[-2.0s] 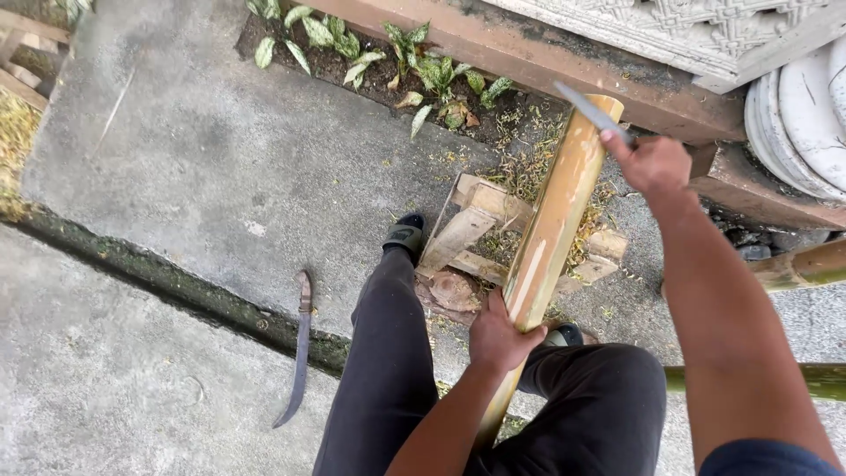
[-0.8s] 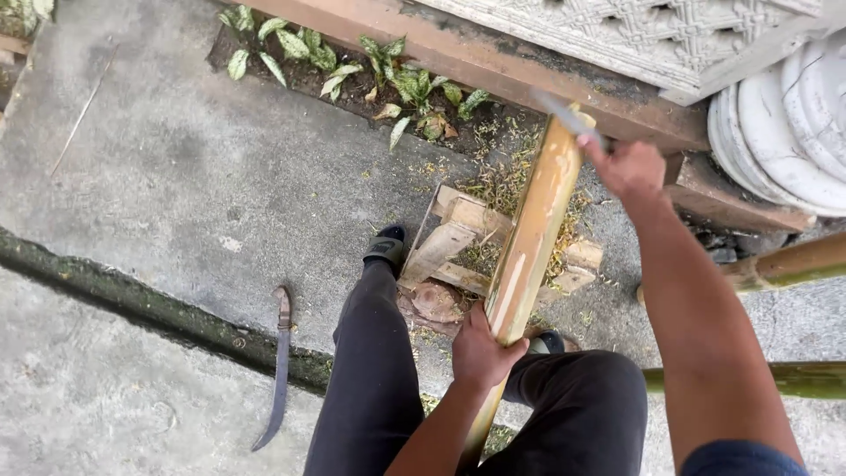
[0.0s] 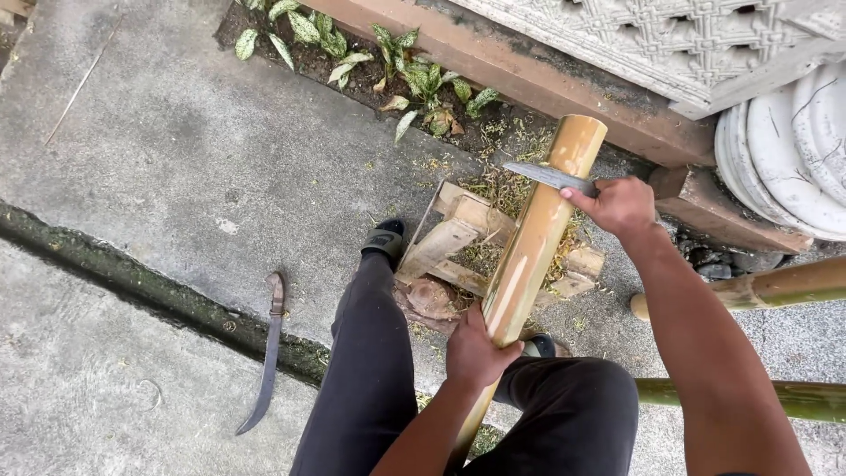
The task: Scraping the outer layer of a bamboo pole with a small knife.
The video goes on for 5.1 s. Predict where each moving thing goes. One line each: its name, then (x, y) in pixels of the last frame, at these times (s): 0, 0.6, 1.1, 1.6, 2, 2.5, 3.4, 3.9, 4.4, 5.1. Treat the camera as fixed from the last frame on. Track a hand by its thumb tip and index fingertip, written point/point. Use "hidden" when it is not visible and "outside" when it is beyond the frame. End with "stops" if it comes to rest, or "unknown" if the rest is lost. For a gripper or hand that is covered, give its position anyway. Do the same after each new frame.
small knife with dark handle: (571, 184) (623, 97) (553, 274) (557, 244) (575, 179) (571, 192) (551, 227) (529, 241) (518, 248) (534, 242)
partly scraped yellow bamboo pole: (518, 280) (525, 277) (522, 281) (526, 278) (526, 273) (527, 273) (528, 270) (512, 278) (486, 276) (474, 278)
left hand: (520, 348)/(478, 302) (520, 349)/(478, 304) (525, 341)/(485, 301) (523, 340)/(483, 300) (523, 339)/(482, 298) (524, 340)/(480, 295) (523, 337)/(481, 293) (521, 331)/(481, 291) (526, 321)/(514, 288) (531, 211)/(525, 189)
right hand: (561, 196)/(604, 213) (616, 113)/(632, 151) (548, 288)/(575, 296) (546, 255)/(580, 265) (577, 191)/(593, 213) (569, 204)/(589, 230) (542, 237)/(575, 250) (523, 251)/(554, 264) (511, 257)/(539, 276) (512, 247)/(538, 274)

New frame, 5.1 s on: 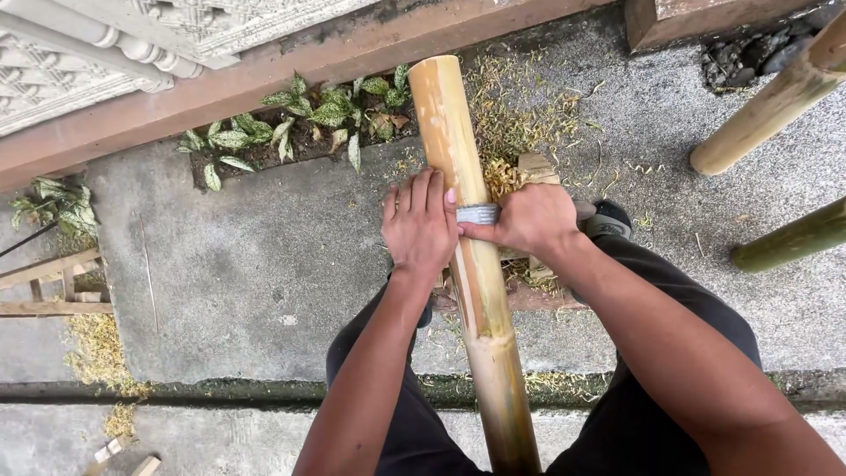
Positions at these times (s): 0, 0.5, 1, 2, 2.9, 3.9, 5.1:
small knife with dark handle: (484, 214) (484, 215) (486, 214) (482, 194) (467, 114) (473, 62) (489, 73)
left hand: (450, 194)/(436, 174) (448, 194)/(431, 167) (448, 191)/(429, 165) (440, 170)/(420, 148) (424, 84)/(406, 78) (433, 48)/(420, 72) (448, 60)/(410, 48)
right hand: (463, 235)/(521, 235) (464, 236)/(523, 230) (465, 237)/(528, 231) (458, 219)/(526, 219) (445, 133)/(512, 135) (452, 86)/(492, 64) (465, 98)/(526, 98)

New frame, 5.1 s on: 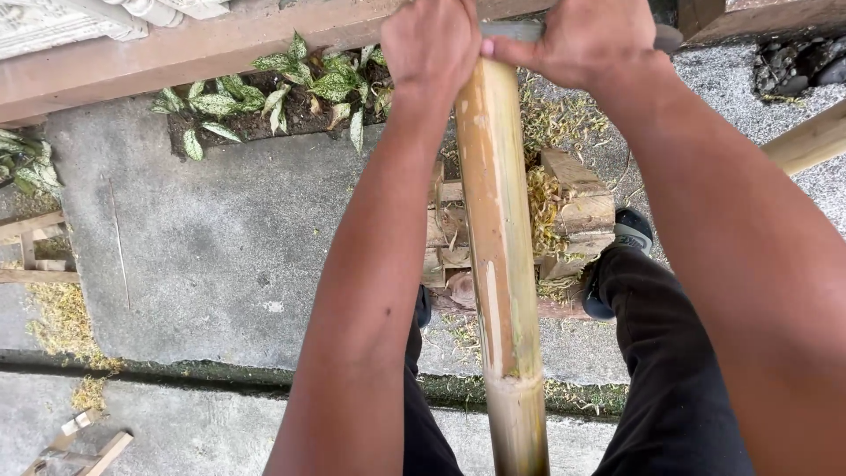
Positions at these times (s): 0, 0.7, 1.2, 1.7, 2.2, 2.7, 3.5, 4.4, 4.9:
small knife with dark handle: (521, 32) (520, 85) (526, 101) (578, 31) (622, 320) (635, 320) (553, 288) (529, 224) (646, 274)
partly scraped yellow bamboo pole: (504, 264) (504, 264) (504, 264) (507, 284) (516, 263) (519, 292) (507, 272) (509, 285) (512, 276)
left hand: (469, 11)/outside (475, 27)/(424, 7) (484, 38)/(429, 8) (526, 166)/(464, 106) (558, 359)/(472, 293) (553, 245)/(503, 178) (523, 286)/(461, 253) (537, 301)/(465, 265) (516, 288)/(463, 258)
right hand: (488, 65)/(563, 66) (491, 109)/(567, 118) (496, 117)/(572, 120) (547, 110)/(603, 137) (589, 355)/(615, 365) (600, 326)/(609, 352) (548, 318)/(581, 324) (525, 250)/(575, 255) (598, 280)/(609, 297)

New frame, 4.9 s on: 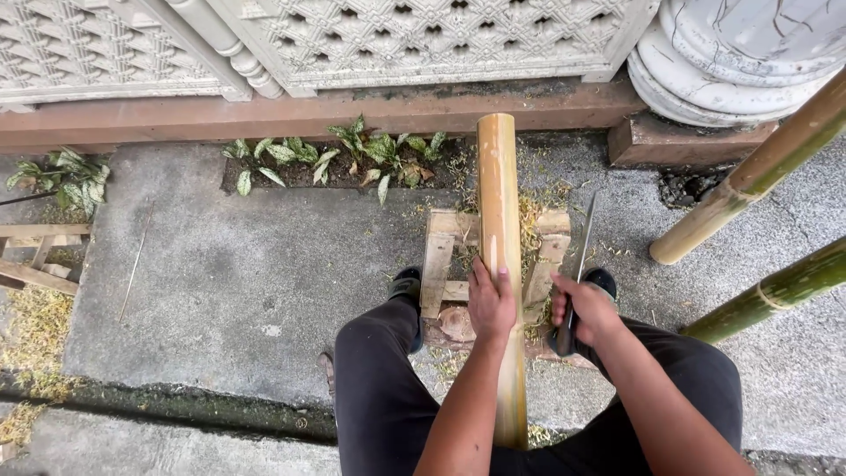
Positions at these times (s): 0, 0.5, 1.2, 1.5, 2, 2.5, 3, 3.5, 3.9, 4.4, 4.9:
small knife with dark handle: (579, 271) (535, 289) (517, 326) (518, 325) (516, 323) (514, 317) stops
left hand: (505, 267)/(471, 258) (473, 297)/(469, 304) (492, 293)/(472, 278) (501, 289)/(478, 277) (497, 285)/(476, 259) (497, 279)/(479, 261) (497, 280)/(480, 267) (493, 278)/(479, 277) (496, 278)/(472, 261) (494, 285)/(469, 260) (491, 283)/(464, 261)
right hand: (553, 274)/(559, 290) (532, 312)/(550, 319) (501, 333)/(541, 347) (500, 330)/(539, 346) (498, 328)/(540, 343) (497, 322)/(537, 339) (497, 323)/(541, 337) (500, 319)/(541, 320) (499, 322)/(541, 330) stops

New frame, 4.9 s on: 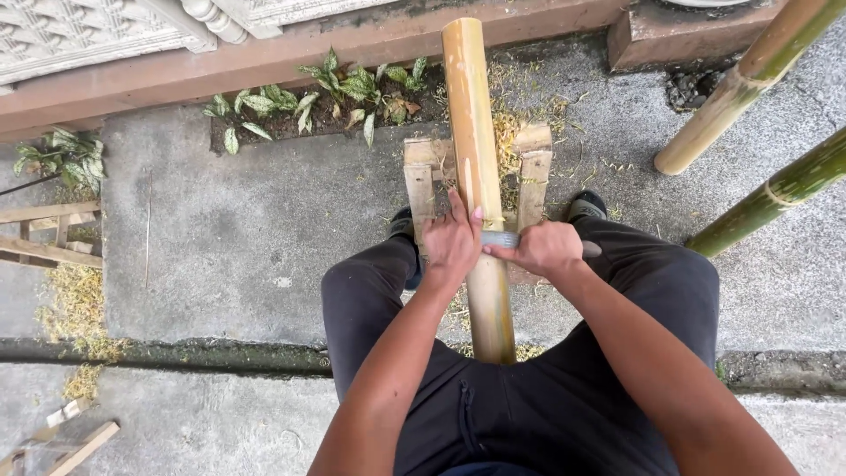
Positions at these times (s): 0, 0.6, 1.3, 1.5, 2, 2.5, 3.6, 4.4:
small knife with dark handle: (504, 239) (503, 237) (505, 204) (501, 195) (498, 152) (488, 106) (480, 47) (520, 249)
left hand: (476, 209)/(448, 191) (474, 205)/(454, 194) (472, 173)/(456, 168) (468, 164)/(453, 156) (462, 121)/(448, 120) (452, 75)/(443, 92) (443, 28)/(439, 54) (488, 214)/(458, 205)
right hand: (486, 251)/(534, 257) (486, 249)/(535, 247) (484, 217)/(532, 219) (482, 208)/(533, 211) (475, 164)/(527, 169) (466, 118)/(521, 124) (459, 65)/(493, 45) (509, 262)/(550, 247)

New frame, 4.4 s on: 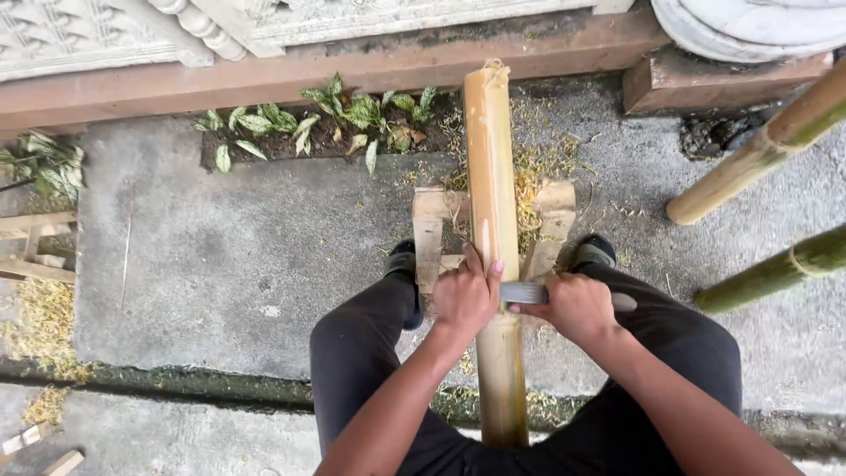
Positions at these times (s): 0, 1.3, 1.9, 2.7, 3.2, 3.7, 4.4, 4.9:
small knife with dark handle: (526, 294) (523, 274) (525, 251) (516, 178) (511, 131) (521, 211) (538, 349) (539, 343)
left hand: (496, 258)/(464, 243) (493, 242)/(467, 230) (494, 214)/(470, 211) (480, 145)/(466, 169) (476, 100)/(464, 127) unknown
right hand: (514, 307)/(556, 293) (508, 290)/(556, 288) (508, 263)/(559, 267) (498, 193)/(559, 203) (494, 142)/(546, 143) unknown

